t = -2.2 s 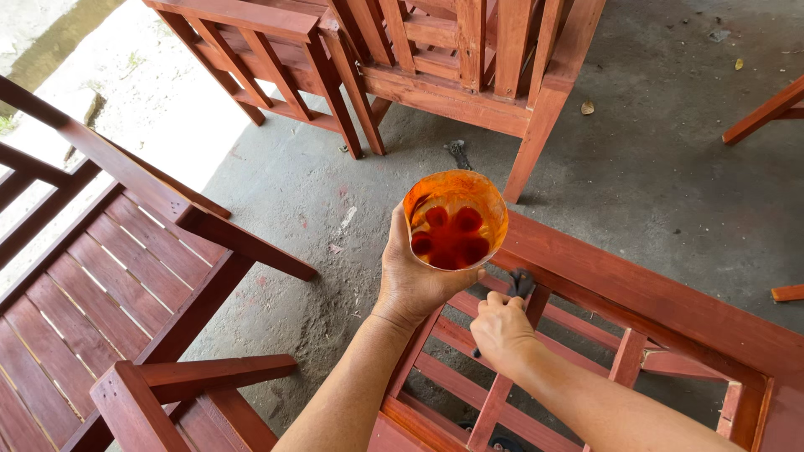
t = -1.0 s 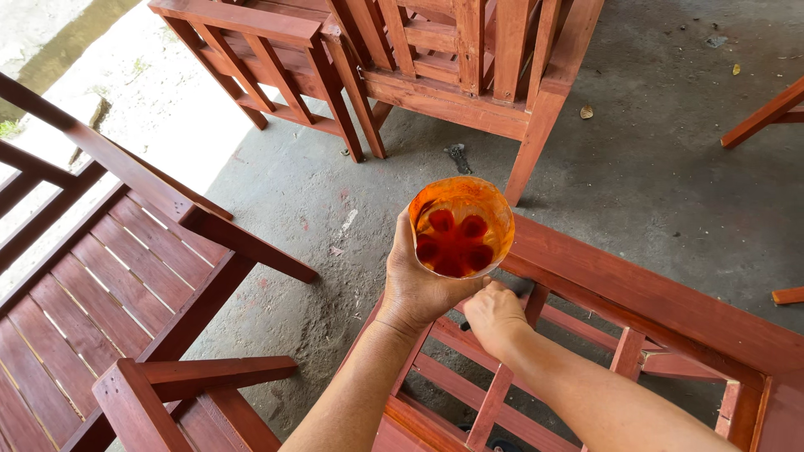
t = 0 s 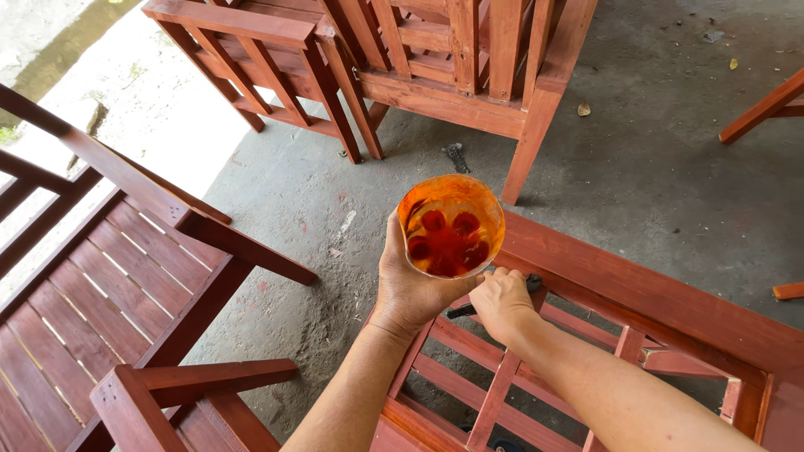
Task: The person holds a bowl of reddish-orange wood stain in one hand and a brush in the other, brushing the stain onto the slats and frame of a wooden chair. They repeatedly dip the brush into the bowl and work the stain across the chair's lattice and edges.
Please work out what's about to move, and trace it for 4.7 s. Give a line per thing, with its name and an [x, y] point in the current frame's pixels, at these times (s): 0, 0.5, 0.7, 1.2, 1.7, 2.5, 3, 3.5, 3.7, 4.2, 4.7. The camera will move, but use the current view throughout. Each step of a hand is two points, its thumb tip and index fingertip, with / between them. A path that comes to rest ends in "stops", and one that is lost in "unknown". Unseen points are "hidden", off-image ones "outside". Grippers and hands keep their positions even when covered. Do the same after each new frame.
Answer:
orange-stained plastic bowl: [451, 226] [456, 223] [450, 221] [456, 223] [457, 224] [465, 219] [456, 220] [466, 221] [467, 221] [472, 225] [458, 221]
dark blue paintbrush: [502, 294] [503, 292] [503, 292] [485, 296] [495, 295] [516, 277] [512, 285] [510, 296] [504, 312] [503, 314] [485, 324]
left hand: [485, 275]/[426, 202] [491, 266]/[427, 192] [483, 264]/[424, 193] [488, 268]/[430, 194] [492, 269]/[432, 197] [500, 266]/[443, 193] [488, 267]/[434, 194] [496, 271]/[445, 197] [494, 272]/[444, 199] [498, 272]/[446, 195] [487, 268]/[434, 196]
right hand: [489, 309]/[488, 292] [491, 303]/[488, 293] [490, 308]/[486, 298] [475, 299]/[466, 299] [482, 314]/[480, 311] [500, 277]/[502, 267] [501, 279]/[499, 274] [516, 287]/[521, 286] [510, 305]/[508, 305] [513, 305]/[508, 312] [497, 309]/[490, 315]

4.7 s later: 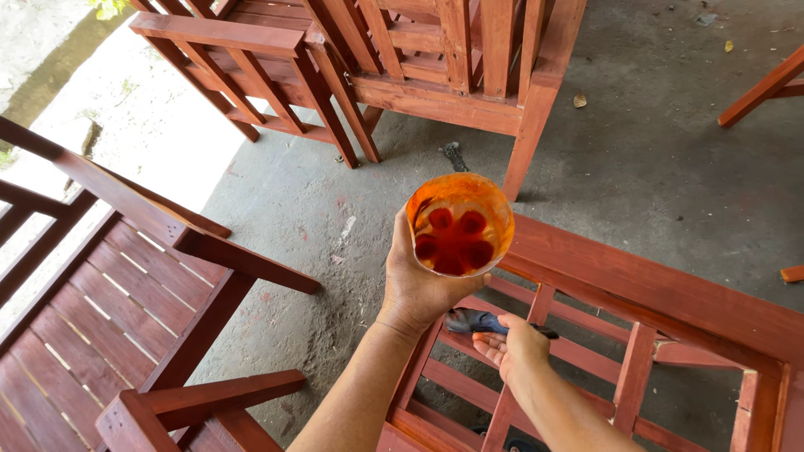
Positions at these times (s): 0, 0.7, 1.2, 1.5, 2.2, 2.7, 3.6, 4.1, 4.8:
orange-stained plastic bowl: [460, 225] [465, 225] [466, 224] [464, 223] [461, 229] [461, 229] [458, 235] [448, 238] [448, 227]
dark blue paintbrush: [492, 324] [506, 319] [498, 313] [501, 315] [522, 298] [503, 322] [491, 302] [500, 301] [472, 301]
left hand: [492, 271]/[434, 200] [493, 274]/[437, 200] [498, 272]/[437, 197] [497, 268]/[439, 196] [493, 276]/[434, 202] [490, 279]/[432, 204] [490, 280]/[431, 207] [479, 287]/[422, 213] [483, 273]/[421, 197]
right hand: [503, 309]/[497, 315] [517, 307]/[508, 312] [479, 311]/[483, 307] [486, 310]/[490, 305] [526, 296]/[537, 293] [516, 316]/[511, 317] [499, 287]/[500, 291] [498, 298]/[492, 287] [466, 293]/[465, 276]

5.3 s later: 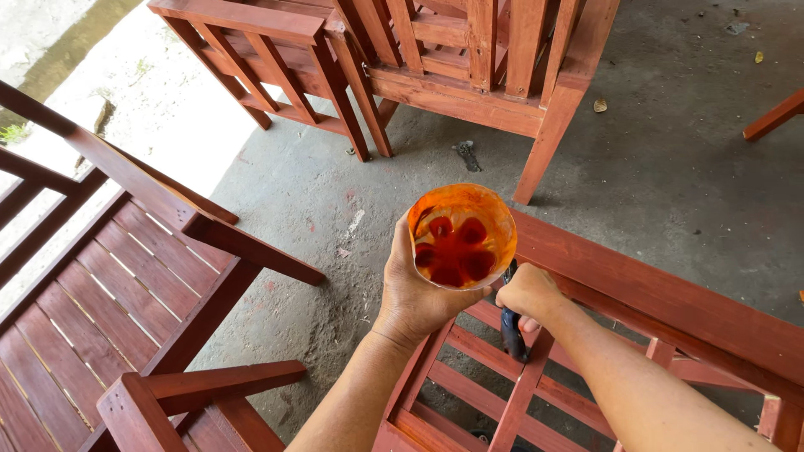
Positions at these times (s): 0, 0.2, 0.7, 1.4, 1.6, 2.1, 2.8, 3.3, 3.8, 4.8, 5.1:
dark blue paintbrush: [511, 318] [518, 322] [469, 315] [508, 318] [512, 300] [507, 338] [467, 378] [474, 385] [446, 418] [470, 403] [445, 383]
left hand: [501, 282]/[437, 204] [494, 278]/[433, 206] [492, 277]/[433, 200] [499, 286]/[435, 209] [497, 286]/[438, 210] [507, 281]/[445, 196] [505, 288]/[447, 204] [508, 288]/[449, 204] [506, 295]/[447, 207] [506, 295]/[436, 202] [490, 289]/[419, 203]
right hand: [501, 299]/[512, 302] [487, 285]/[493, 271] [476, 316]/[468, 305] [503, 307]/[511, 307] [512, 289]/[513, 286] [508, 336]/[506, 331] [467, 395]/[462, 383] [481, 402]/[478, 394] [450, 441]/[446, 432] [470, 412]/[470, 402] [440, 390]/[441, 383]

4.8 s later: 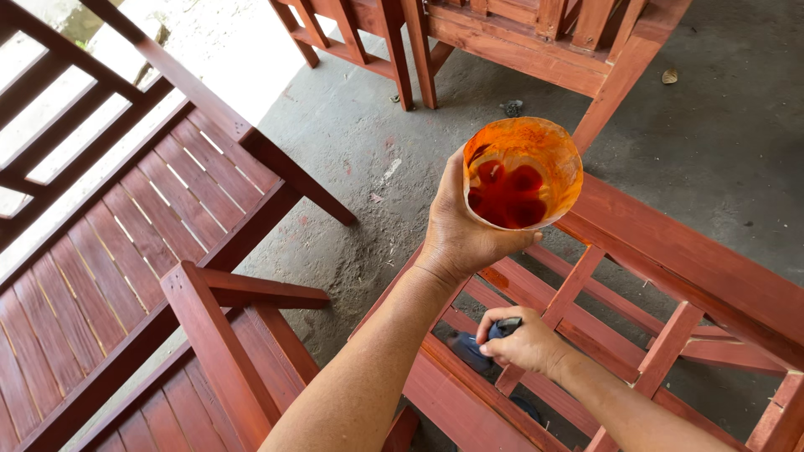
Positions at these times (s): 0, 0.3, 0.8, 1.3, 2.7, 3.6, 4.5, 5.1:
orange-stained plastic bowl: [523, 173] [511, 165] [504, 165] [502, 160] [499, 155] [499, 159] [505, 159] [562, 166]
dark blue paintbrush: [482, 344] [462, 323] [496, 340] [474, 352] [479, 317] [481, 323] [496, 308] [517, 341]
left hand: [541, 236]/[486, 139] [526, 230]/[468, 138] [520, 229]/[458, 134] [524, 223]/[458, 127] [521, 217]/[461, 124] [523, 219]/[465, 132] [528, 216]/[473, 127] [574, 229]/[527, 136]
right hand: [482, 352]/[483, 344] [456, 328]/[458, 323] [487, 315]/[491, 312] [482, 354]/[477, 355] [481, 360]/[477, 340] [469, 355]/[471, 342] [495, 356]/[495, 353] [525, 347]/[515, 346]

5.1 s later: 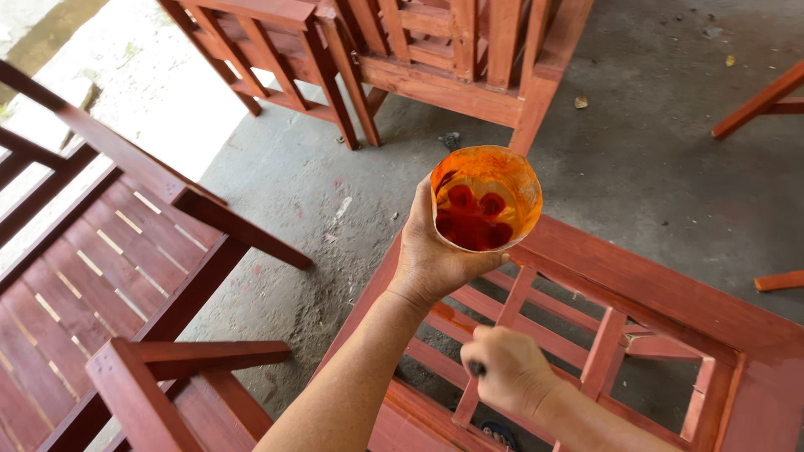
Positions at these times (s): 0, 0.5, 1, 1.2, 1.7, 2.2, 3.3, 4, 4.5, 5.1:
orange-stained plastic bowl: [486, 198] [530, 216] [531, 216] [543, 220] [532, 226] [531, 225] [522, 222] [518, 223] [526, 225] [529, 225]
dark blue paintbrush: [477, 367] [570, 296] [555, 305] [542, 330] [537, 323] [539, 321] [569, 339] [571, 324] [570, 318] [553, 334]
left hand: [505, 255]/[452, 173] [551, 274]/[503, 179] [548, 276]/[503, 186] [557, 278]/[511, 185] [548, 283]/[502, 190] [550, 285]/[501, 189] [545, 280]/[492, 185] [533, 279]/[486, 191] [544, 284]/[491, 192] [546, 281]/[496, 190]
right hand: [486, 371]/[475, 372] [559, 303]/[567, 296] [550, 310]/[559, 305] [550, 339]/[547, 328] [552, 332]/[545, 320] [547, 328]/[542, 316] [560, 313]/[560, 313] [543, 344]/[537, 332] [537, 320]/[533, 323] [533, 351]/[527, 341]

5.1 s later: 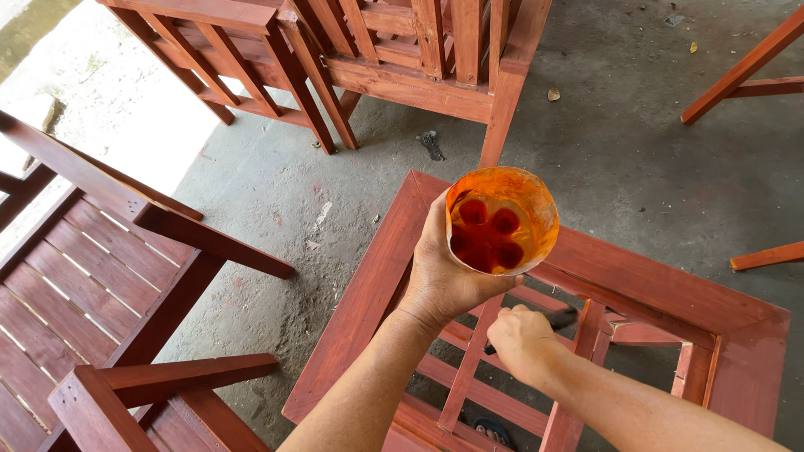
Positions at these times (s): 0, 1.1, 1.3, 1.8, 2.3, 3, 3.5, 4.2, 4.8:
orange-stained plastic bowl: [502, 221] [511, 214] [511, 219] [533, 222] [503, 217] [512, 219] [529, 217] [525, 219] [515, 218]
dark blue paintbrush: [538, 328] [548, 325] [553, 324] [532, 316] [536, 314] [524, 315] [548, 300] [535, 312] [538, 306]
left hand: [522, 277]/[468, 188] [531, 271]/[476, 177] [529, 278]/[473, 185] [549, 282]/[495, 186] [524, 274]/[468, 186] [530, 277]/[476, 185] [548, 277]/[497, 179] [539, 279]/[492, 187] [532, 278]/[482, 184]
right hand: [520, 346]/[513, 336] [540, 359]/[539, 350] [553, 365]/[553, 362] [521, 349]/[518, 347] [522, 344]/[519, 339] [532, 343]/[533, 344] [536, 303]/[542, 298] [526, 315]/[534, 308] [528, 304]/[533, 300]

